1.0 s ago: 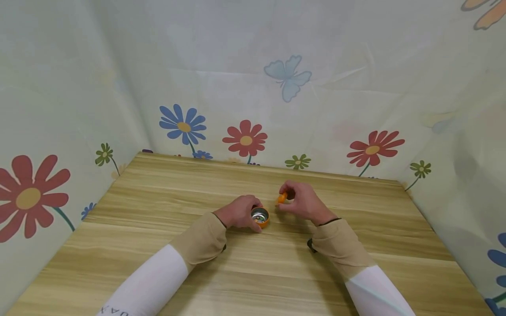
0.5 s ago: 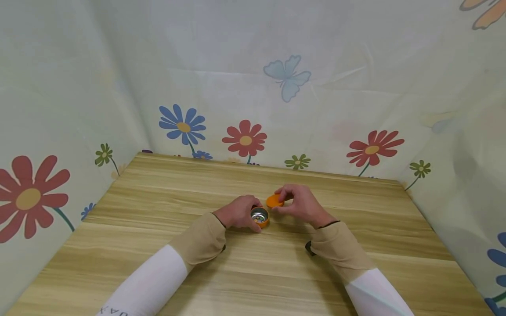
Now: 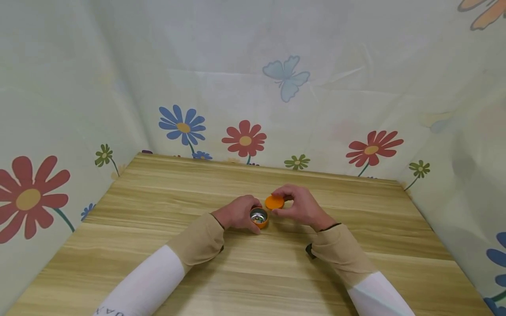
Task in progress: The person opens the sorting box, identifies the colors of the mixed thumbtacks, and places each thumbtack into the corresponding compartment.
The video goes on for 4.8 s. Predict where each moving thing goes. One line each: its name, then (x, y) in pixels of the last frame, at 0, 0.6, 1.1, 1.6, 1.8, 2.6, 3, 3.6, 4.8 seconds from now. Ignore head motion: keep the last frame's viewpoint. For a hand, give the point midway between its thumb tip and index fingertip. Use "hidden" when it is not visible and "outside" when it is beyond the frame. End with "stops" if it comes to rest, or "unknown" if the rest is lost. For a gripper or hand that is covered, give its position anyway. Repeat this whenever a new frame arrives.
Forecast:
round orange tin lid: (274, 203) (275, 202) (268, 202) (266, 203) (263, 206) (259, 212) stops
right hand: (276, 202) (274, 202) (268, 203) (266, 205) (264, 207) (260, 215) stops

